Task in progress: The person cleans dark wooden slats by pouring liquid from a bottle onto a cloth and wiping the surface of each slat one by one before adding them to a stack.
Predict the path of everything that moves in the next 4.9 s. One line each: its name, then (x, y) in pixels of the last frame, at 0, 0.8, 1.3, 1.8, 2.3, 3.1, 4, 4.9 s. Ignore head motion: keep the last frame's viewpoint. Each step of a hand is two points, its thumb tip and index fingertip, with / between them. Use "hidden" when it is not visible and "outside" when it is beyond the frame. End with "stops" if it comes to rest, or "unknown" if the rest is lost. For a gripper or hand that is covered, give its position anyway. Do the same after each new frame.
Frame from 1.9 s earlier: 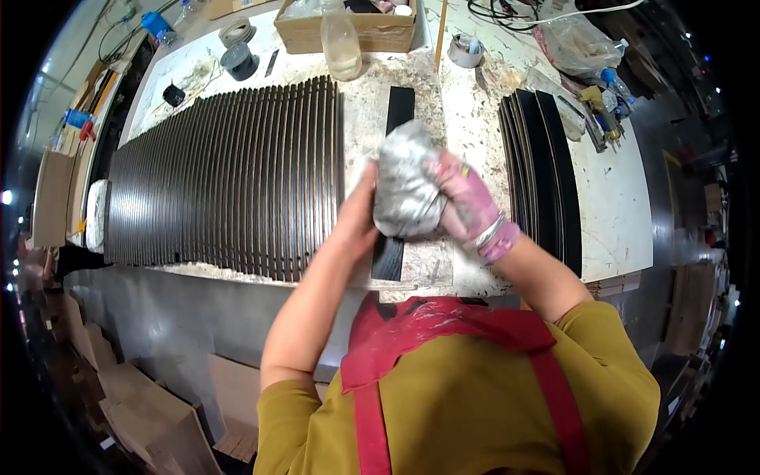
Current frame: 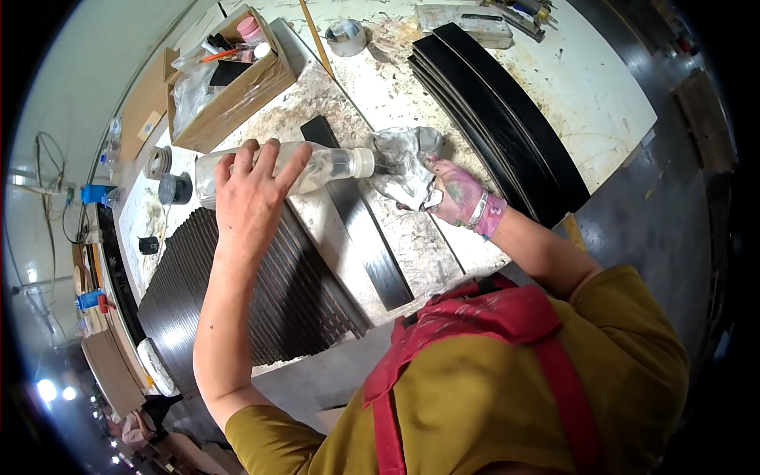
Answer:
stained white cloth: (404, 166) (396, 169) (353, 181) (361, 274) (335, 244) (304, 116) (301, 131) (334, 200)
clear plastic bottle: (285, 170) (223, 128) (230, 149) stops
left hand: (272, 177)/(305, 143) (242, 129)/(211, 129) (411, 308)/(381, 297) (412, 286)/(369, 301) (416, 285)/(364, 304) (415, 293)/(367, 303) (417, 297)/(373, 304) (414, 287)/(360, 301)
right hand: (417, 162)/(398, 158) (415, 169)/(397, 159) (366, 178)/(353, 164) (379, 266)/(357, 265) (362, 253)/(354, 248) (311, 128)/(314, 124) (304, 137)/(309, 141) (360, 220)/(344, 219)

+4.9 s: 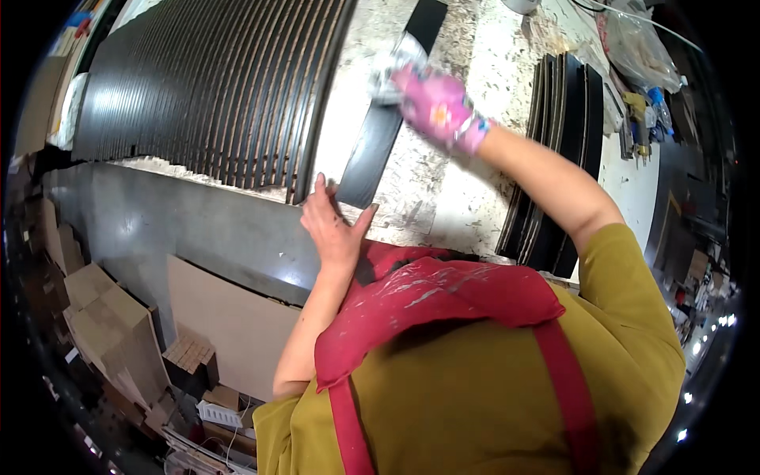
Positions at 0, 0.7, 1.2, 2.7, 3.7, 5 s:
stained white cloth: (392, 69) (333, 214) (371, 56) (637, 214) (630, 169) (413, 15)
dark wooden slat: (386, 109) (381, 124) (364, 140) (558, 161) (568, 160) (568, 160)
dark wooden slat: hidden hidden hidden (372, 102) (338, 89) (379, 139)
left hand: (370, 208)/(317, 175) (335, 214)/(367, 210) (318, 243)/(350, 244) (530, 216)/(523, 204) (303, 172)/(275, 121) (332, 218)/(366, 217)
right hand: (394, 105)/(380, 91) (362, 231)/(354, 226) (365, 80)/(358, 68) (649, 219)/(644, 209) (645, 173)/(646, 162) (411, 33)/(403, 19)

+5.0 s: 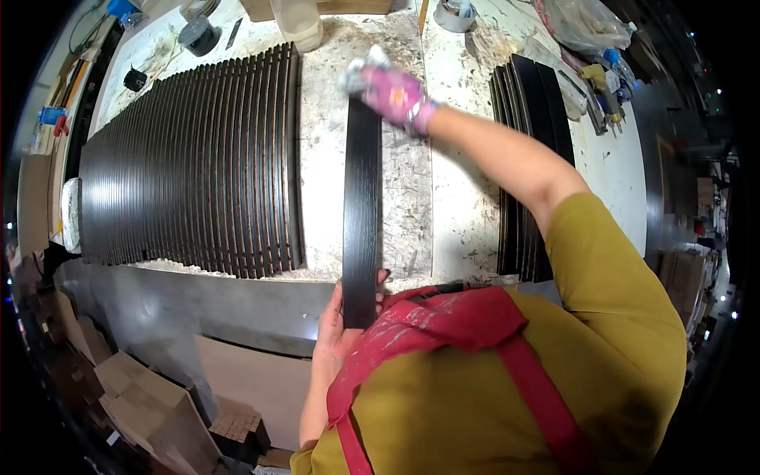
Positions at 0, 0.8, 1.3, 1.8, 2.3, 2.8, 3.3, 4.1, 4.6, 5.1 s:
stained white cloth: (362, 74) (337, 251) (432, 98) (331, 264) (380, 58) (380, 33) (597, 116) (563, 153) (601, 152) (590, 292)
dark wooden slat: (362, 208) (344, 196) (345, 198) (351, 198) (352, 194) (343, 196) (382, 187) (572, 183) (568, 173) (568, 173)
left hand: (341, 281)/(371, 273) (330, 242)/(356, 230) (358, 266)/(339, 244) (357, 286)/(327, 277) (354, 307)/(328, 298) (347, 309)/(303, 287) (367, 231)/(364, 200) (561, 194)/(547, 200) (552, 127)/(565, 114) (557, 125)/(566, 112)
right hand: (366, 92)/(355, 80) (361, 257)/(343, 248) (432, 89)/(424, 76) (349, 262)/(340, 259) (386, 79)/(377, 72) (387, 34)/(389, 23) (614, 116)/(608, 109) (567, 156)/(567, 147) (606, 160)/(602, 147) (595, 295)/(590, 289)

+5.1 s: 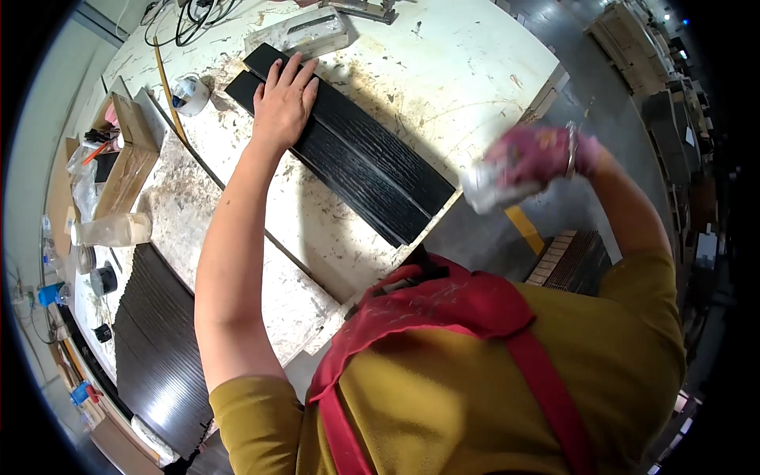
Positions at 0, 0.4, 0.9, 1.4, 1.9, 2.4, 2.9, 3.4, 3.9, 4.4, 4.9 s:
stained white cloth: (493, 188) (475, 54) (276, 178) (193, 204) (201, 289) (194, 175) (183, 164) (226, 226) (231, 221) (239, 226) (191, 205)
clear plastic bottle: (113, 230) (113, 230) (113, 230) (113, 230) (113, 230) (113, 230) (113, 230) (116, 223) (159, 255) (149, 266) (116, 217)
dark wooden slat: hidden (210, 315) (214, 338) (263, 290) (266, 291) (265, 282) (233, 294) stops
left hand: (315, 83)/(313, 59) (200, 298)/(159, 297) (217, 355)/(202, 351) (291, 367)/(301, 343) (286, 350)/(302, 330) (273, 350)/(292, 328) (203, 327)/(172, 316) (122, 216)/(102, 221) (152, 264)/(159, 233) (145, 272)/(150, 244) (127, 220)/(106, 217)
right hand: (500, 187)/(493, 182) (489, 36)/(468, 16) (278, 185)/(282, 161) (184, 200)/(177, 196) (233, 309)/(229, 312) (193, 179)/(194, 169) (183, 142)/(172, 160) (239, 212)/(230, 213) (228, 207)/(214, 209) (247, 214)/(232, 219) (198, 188)/(191, 192)

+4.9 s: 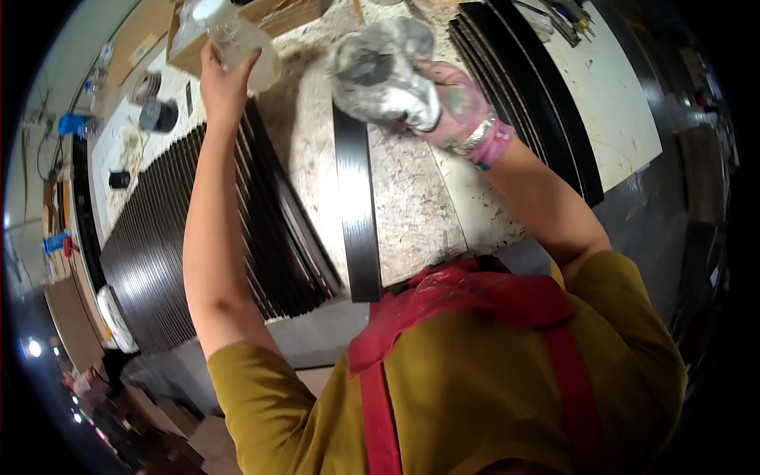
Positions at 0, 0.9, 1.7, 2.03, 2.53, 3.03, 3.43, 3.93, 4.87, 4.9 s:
stained white cloth: (382, 74) (334, 181) (356, 289) (352, 50) (366, 35) (318, 105) (321, 165) (328, 147) (321, 141) (326, 156)
clear plastic bottle: (237, 45) hidden (244, 97) stops
dark wooden slat: (356, 196) (357, 198) (360, 191) (362, 183) (364, 191) (363, 217) (363, 211) (366, 207) (366, 205) (369, 211)
left hand: (259, 52)/(225, 39) (380, 286)/(347, 291) (386, 287)/(352, 292) (385, 291)/(354, 294) (382, 301)/(358, 292) (373, 310)/(400, 302) (370, 314)/(397, 303) stops
right hand: (408, 62)/(390, 62) (354, 207)/(338, 198) (374, 276)/(360, 270) (352, 59)/(351, 51) (356, 34)/(350, 19) (339, 136)/(321, 135) (334, 163)/(324, 163) (355, 155)/(337, 152) (343, 163)/(334, 153) (346, 167)/(335, 157)

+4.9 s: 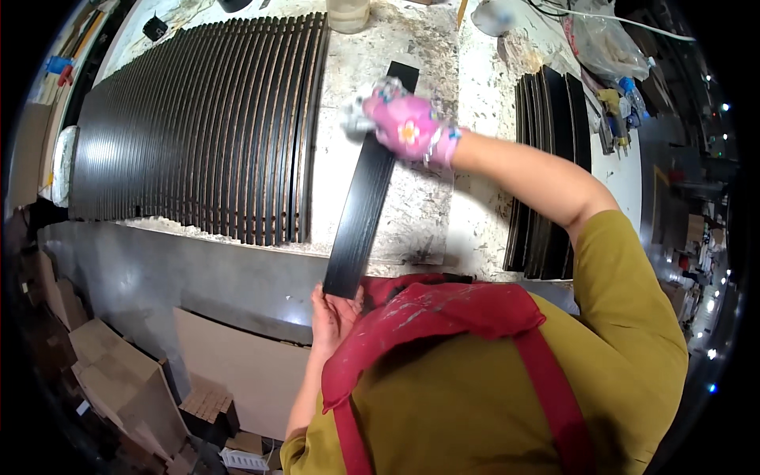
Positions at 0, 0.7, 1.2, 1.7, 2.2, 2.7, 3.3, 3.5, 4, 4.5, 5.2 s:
stained white cloth: (366, 109) (383, 86) (383, 88) (578, 92) (632, 194) (603, 211) (620, 215) (619, 201) (462, 135) (352, 82) (350, 182)
dark wooden slat: (369, 182) (368, 180) (371, 200) (377, 170) (537, 170) (547, 171) (559, 172) stops
dark wooden slat: hidden hidden hidden hidden hidden (370, 157) (311, 135) (307, 138) (385, 208) (359, 192) (367, 160)
left hand: (316, 278)/(348, 277) (316, 273)/(346, 272) (333, 206)/(380, 242) (328, 194)/(389, 222) (488, 192)/(509, 227) (544, 181)/(538, 147) (283, 161)/(257, 122) (274, 147)/(254, 118) (340, 228)/(378, 226) (325, 230)/(365, 240) (345, 187)/(369, 202)
right hand: (377, 129)/(373, 115) (394, 102)/(387, 92) (382, 112)/(371, 89) (588, 79)/(585, 46) (643, 197)/(642, 182) (608, 211)/(606, 200) (635, 212)/(638, 200) (636, 195)/(637, 184) (480, 190)/(470, 149) (359, 95)/(350, 83) (359, 194)/(337, 195)

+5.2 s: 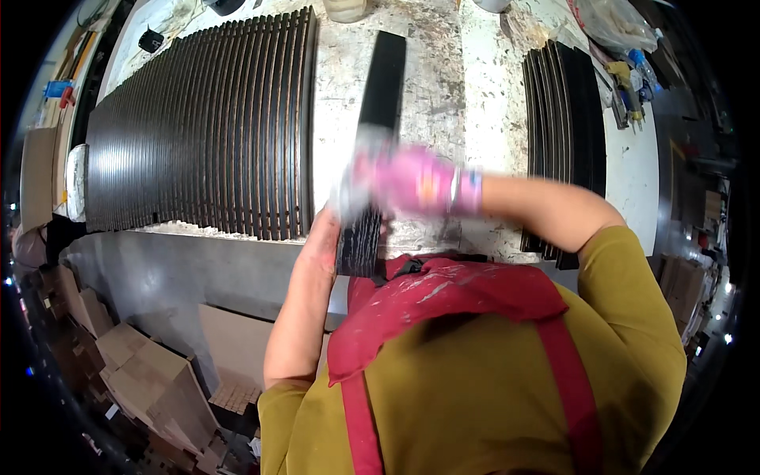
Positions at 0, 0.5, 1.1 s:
stained white cloth: (359, 176) (351, 183) (424, 98)
dark wooden slat: (373, 154) (375, 161) (380, 136)
left hand: (354, 181)/(380, 194) (338, 173)/(368, 175) (356, 153)/(330, 144)
right hand: (369, 187)/(347, 190) (369, 197)/(354, 180) (446, 80)/(434, 84)

